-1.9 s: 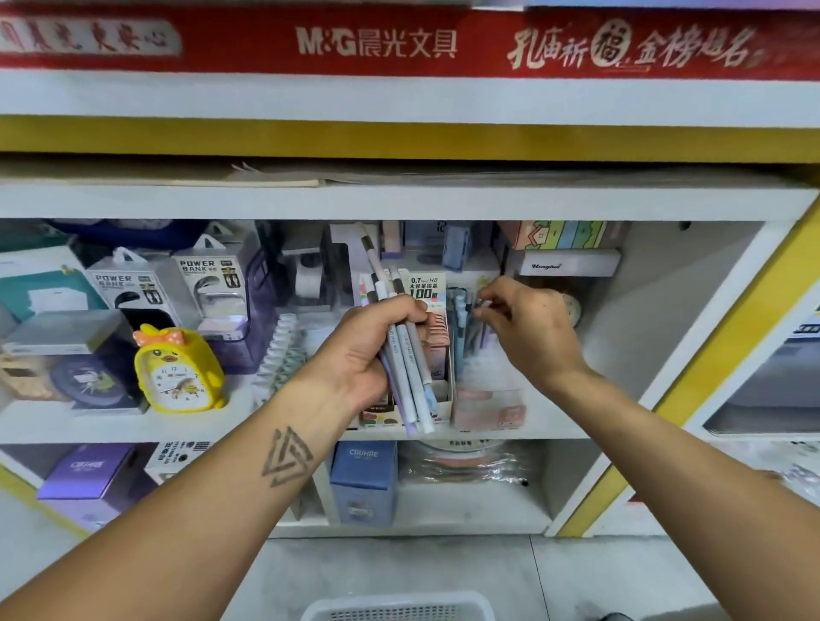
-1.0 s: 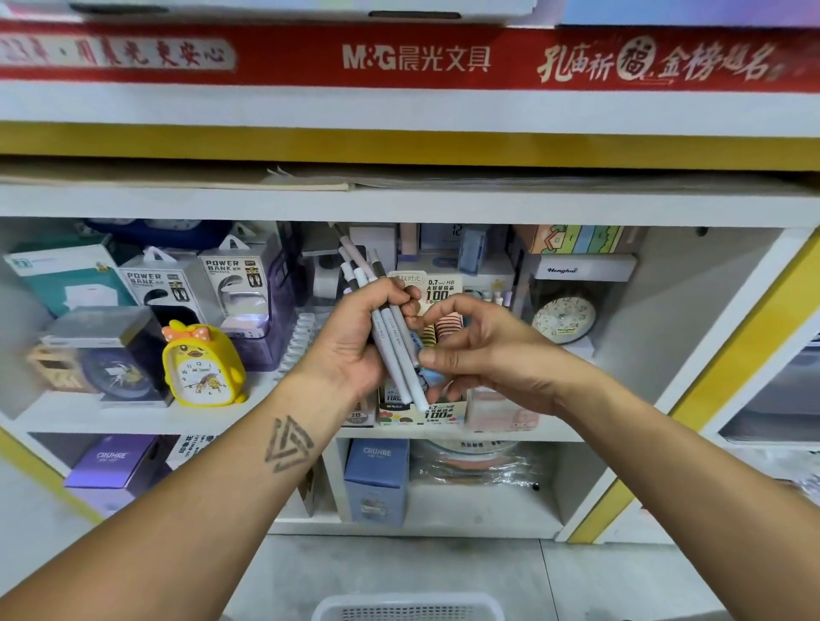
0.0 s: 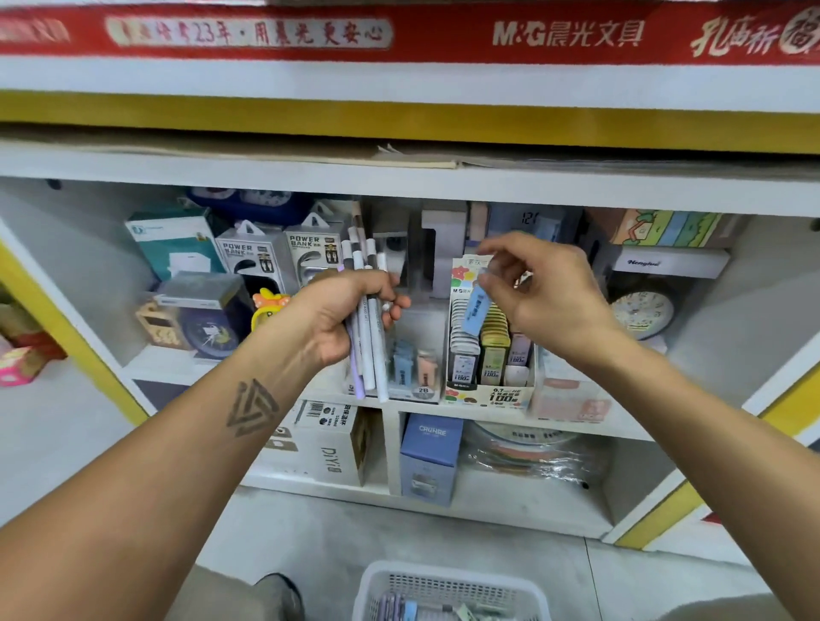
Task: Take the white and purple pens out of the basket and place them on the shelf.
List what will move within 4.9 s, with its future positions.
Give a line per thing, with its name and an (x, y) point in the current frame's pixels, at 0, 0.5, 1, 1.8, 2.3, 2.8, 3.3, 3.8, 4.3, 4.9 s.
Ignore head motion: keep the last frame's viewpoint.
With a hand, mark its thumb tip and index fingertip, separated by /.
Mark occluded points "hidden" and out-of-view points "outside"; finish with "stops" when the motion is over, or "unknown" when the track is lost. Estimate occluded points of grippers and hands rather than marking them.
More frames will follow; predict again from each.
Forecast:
bunch of pastel pens: (366, 320) (335, 334) (334, 338) (385, 338) (418, 328) (456, 333) (389, 315) (304, 340) (304, 349) (341, 342)
blue eraser: (477, 309) (407, 331) (407, 345) hidden hidden hidden hidden hidden hidden hidden
white eraser: hidden hidden hidden (443, 296) (469, 281) (591, 311) (474, 312) (397, 291) (415, 332) (420, 345)
left hand: (391, 302)/(398, 285) (355, 317)/(366, 303) (357, 323)/(369, 307) (417, 326)/(435, 316) (448, 313)/(459, 306) (487, 321)/(499, 313) (411, 305)/(422, 295) (331, 323)/(341, 315) (332, 327)/(341, 319) (369, 337)/(382, 329)
right hand: (483, 277)/(475, 261) (417, 316)/(415, 315) (423, 332)/(410, 333) (464, 281)/(459, 271) (479, 294)/(476, 291) (572, 294)/(576, 279) (485, 296)/(485, 289) (417, 275)/(416, 268) (432, 318)/(420, 317) (420, 311)/(408, 301)

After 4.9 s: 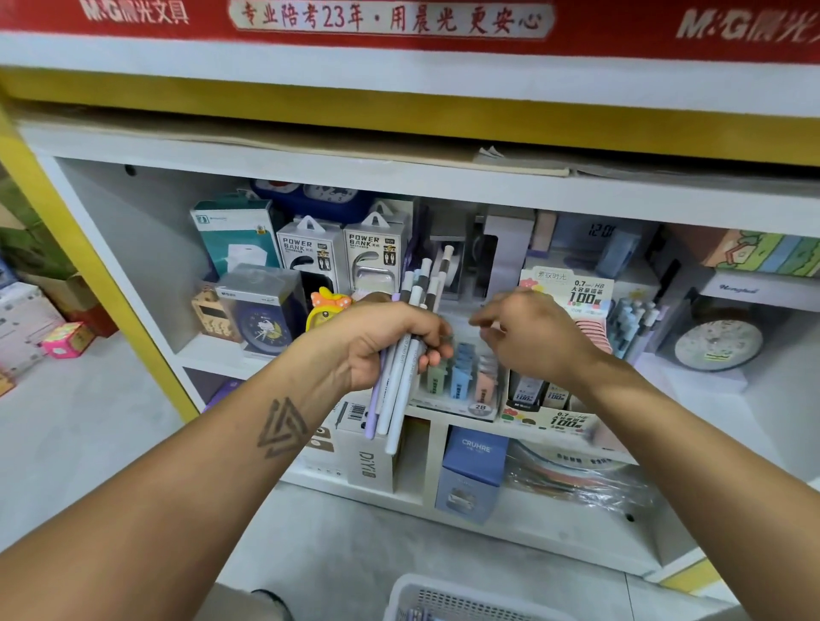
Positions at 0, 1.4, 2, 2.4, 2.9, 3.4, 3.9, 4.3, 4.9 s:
bunch of pastel pens: (404, 352) (558, 378) (570, 373) (577, 372) (580, 372) (590, 378) (591, 380) (589, 373) (587, 386)
pinkish gray pen: hidden (673, 332) (645, 348) (636, 343) (695, 334) (680, 339) (674, 338) hidden hidden
left hand: (434, 349)/(448, 341) (598, 357)/(612, 349) (608, 352)/(628, 345) (616, 353)/(633, 345) (619, 357)/(633, 347) (627, 361)/(642, 351) (635, 358)/(644, 350) (632, 339)/(643, 336) (648, 356)/(648, 365)
right hand: (484, 323)/(470, 312) (679, 307)/(691, 305) (659, 322)/(664, 326) (647, 331)/(641, 313) (722, 297)/(716, 291) (701, 311)/(700, 320) (683, 318)/(663, 299) (627, 298)/(607, 318) (602, 314)/(601, 325)

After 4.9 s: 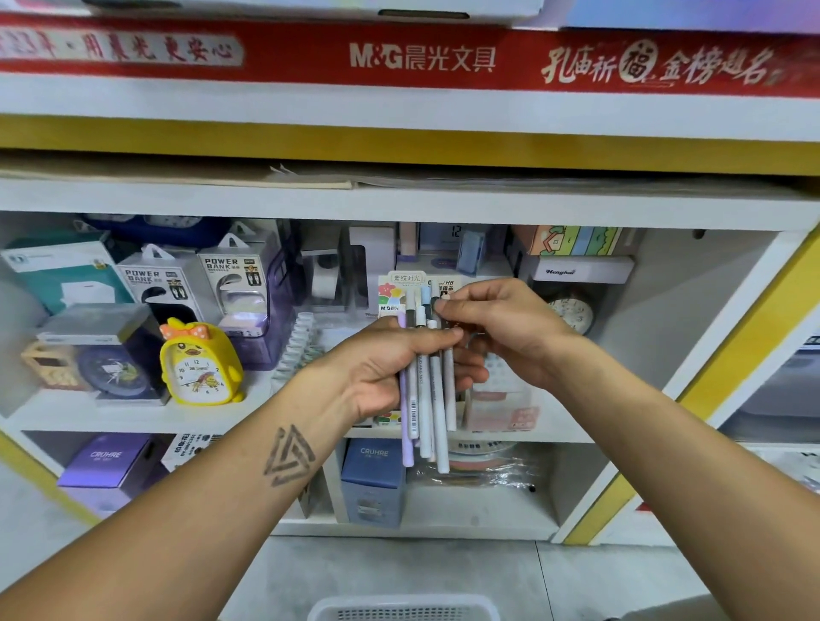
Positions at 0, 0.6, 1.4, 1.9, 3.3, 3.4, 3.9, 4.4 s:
bunch of pastel pens: (425, 378) (428, 380) (430, 384) (425, 384) (421, 379) (421, 379) (423, 376) (426, 352)
pale pink pen: (448, 371) (514, 317) (495, 330) (489, 331) hidden hidden hidden hidden
light gray pen: hidden (447, 362) (457, 354) (451, 352) (493, 327) (492, 326) (492, 330) hidden
white pen: hidden hidden hidden hidden (442, 405) (444, 405) (445, 401) (459, 382)
left hand: (468, 341)/(477, 349) (465, 356)/(469, 353) (476, 362)/(477, 358) (468, 357)/(473, 351) (458, 349)/(462, 350) (457, 348)/(463, 349) (459, 341)/(465, 340) (448, 310)/(449, 302)
right hand: (435, 309)/(438, 319) (514, 294)/(521, 285) (496, 300)/(496, 301) (487, 307)/(488, 309) (500, 307)/(505, 299) (502, 305)/(507, 297) (498, 316)/(502, 316) (445, 359)/(469, 338)

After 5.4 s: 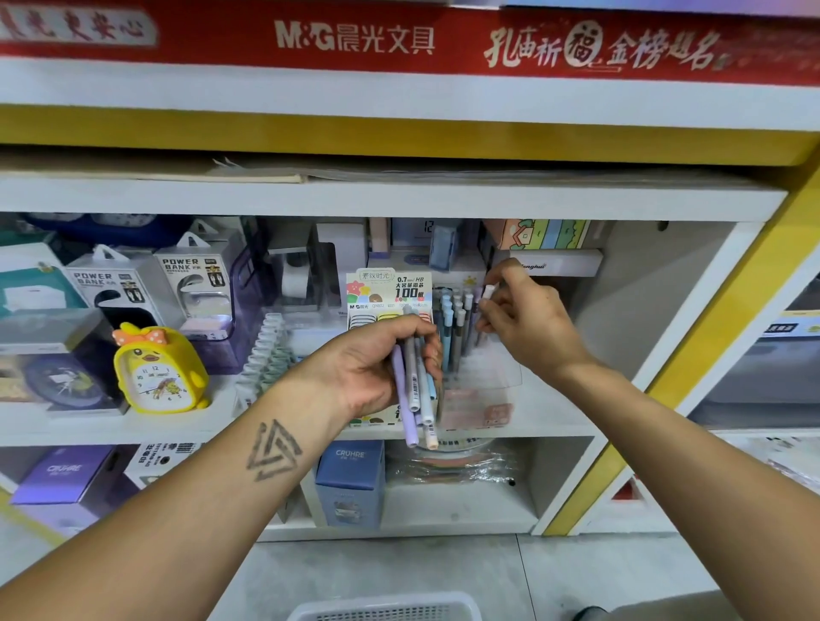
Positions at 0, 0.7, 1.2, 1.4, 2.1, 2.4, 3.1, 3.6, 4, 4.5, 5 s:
bunch of pastel pens: (414, 382) (419, 377) (423, 381) (415, 381) (410, 386) (407, 385) (412, 385) (410, 384) (399, 384) (404, 390) (364, 378)
white eraser: hidden (393, 377) (404, 384) (396, 381) (391, 388) (388, 387) (393, 390) (393, 385) (381, 389) (384, 392) (383, 384)
white pen: (479, 315) (465, 326) hidden hidden hidden hidden hidden hidden hidden hidden hidden
pale blue-gray pen: hidden (437, 373) (443, 377) (454, 328) (476, 326) (472, 328) hidden hidden hidden hidden hidden
gray pen: hidden hidden hidden hidden hidden hidden (420, 389) (431, 359) (473, 326) (462, 333) hidden
light blue pen: hidden hidden hidden (429, 371) (422, 374) (419, 371) (424, 372) (424, 371) (413, 357) (427, 361) (462, 318)
pink pen: hidden hidden hidden hidden hidden hidden hidden hidden (411, 403) (414, 394) (374, 391)
left hand: (442, 334)/(440, 338) (438, 335)/(450, 333) (449, 345)/(460, 341) (441, 344)/(453, 347) (438, 354)/(440, 352) (435, 349)/(439, 350) (446, 349)/(449, 345) (436, 344)/(445, 344) (429, 348)/(430, 353) (443, 352)/(448, 350) (401, 325)/(399, 330)
right hand: (483, 301)/(486, 289) (473, 308)/(474, 309) (437, 320)/(441, 318) (492, 279)/(490, 275) (490, 298)/(483, 291) (489, 306)/(482, 298) (435, 297)/(454, 311) (454, 310)/(450, 316) (482, 296)/(485, 288) (451, 295)/(451, 298) (467, 295)/(475, 280)

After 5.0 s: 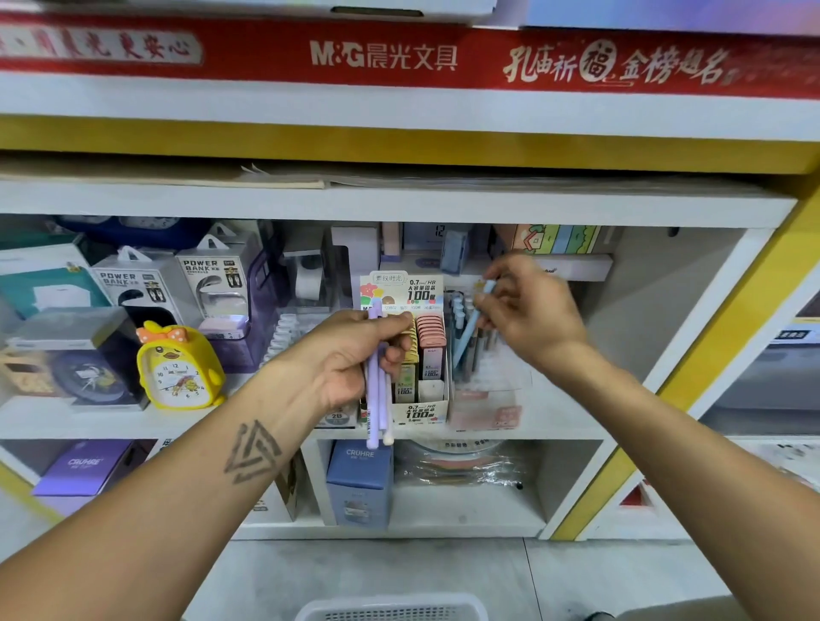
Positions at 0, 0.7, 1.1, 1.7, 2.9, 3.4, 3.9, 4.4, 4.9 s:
bunch of pastel pens: (378, 378) (419, 382) (434, 388) (429, 379) (431, 385) (435, 389) (447, 378) hidden hidden
white eraser: (396, 384) (396, 374) (412, 371) (408, 367) (412, 367) (416, 368) (413, 365) (430, 364) (420, 359)
light blue pen: (473, 320) (458, 337) hidden hidden hidden hidden hidden hidden hidden
pink pen: (387, 391) (429, 382) (457, 361) (508, 323) hidden hidden hidden hidden hidden
purple pen: hidden (416, 363) (439, 374) (430, 356) (489, 327) (497, 323) (495, 332) hidden hidden
purple pen: hidden (415, 397) (432, 399) (431, 389) (432, 387) (436, 390) (447, 378) (459, 368) (496, 330)
left hand: (413, 327)/(412, 331) (434, 353)/(449, 345) (445, 352)/(456, 340) (437, 338)/(447, 326) (440, 338)/(450, 326) (426, 353)/(449, 329) (440, 343)/(446, 326) (458, 336)/(467, 315) (429, 323)/(443, 327)
right hand: (478, 298)/(487, 283) (453, 316)/(449, 311) (470, 298)/(468, 300) (525, 298)/(523, 299) (516, 268)/(511, 276) (507, 298)/(514, 298) (502, 307)/(495, 306) (467, 296)/(463, 305) (510, 295)/(506, 294)

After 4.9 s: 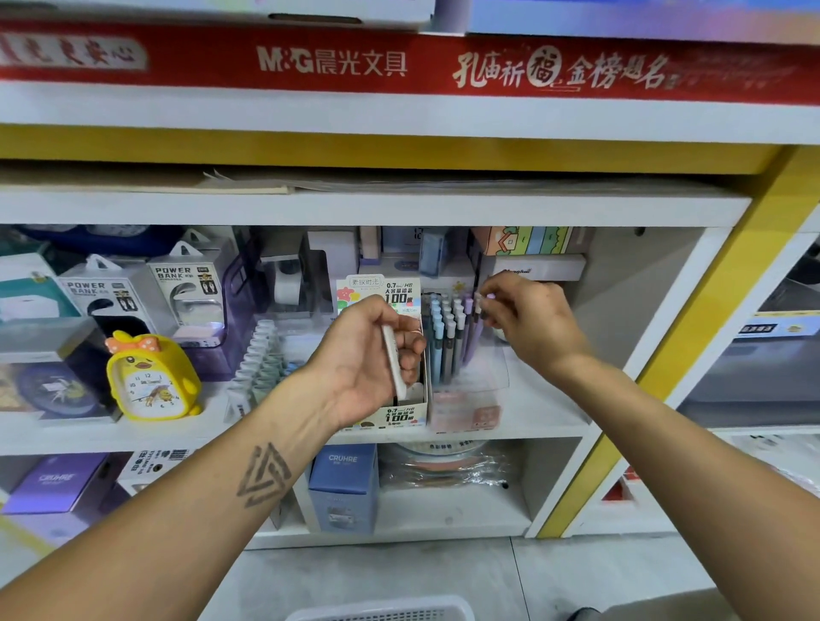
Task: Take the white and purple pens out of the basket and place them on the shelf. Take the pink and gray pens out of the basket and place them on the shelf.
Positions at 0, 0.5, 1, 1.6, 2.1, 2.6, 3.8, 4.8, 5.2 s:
white eraser: (395, 362) (411, 357) (399, 313) (327, 319) (298, 348) (315, 330) hidden hidden hidden
left hand: (403, 326)/(417, 330) (406, 318)/(413, 322) (386, 307)/(389, 304) (306, 341)/(302, 319) (227, 368)/(240, 343) (277, 412)/(289, 353) (299, 559)/(311, 559) outside outside
right hand: (485, 296)/(482, 295) (470, 312)/(476, 311) (419, 305)/(415, 316) (343, 334)/(334, 302) (310, 322)/(308, 322) (318, 317)/(314, 314) (345, 506)/(333, 515) outside outside

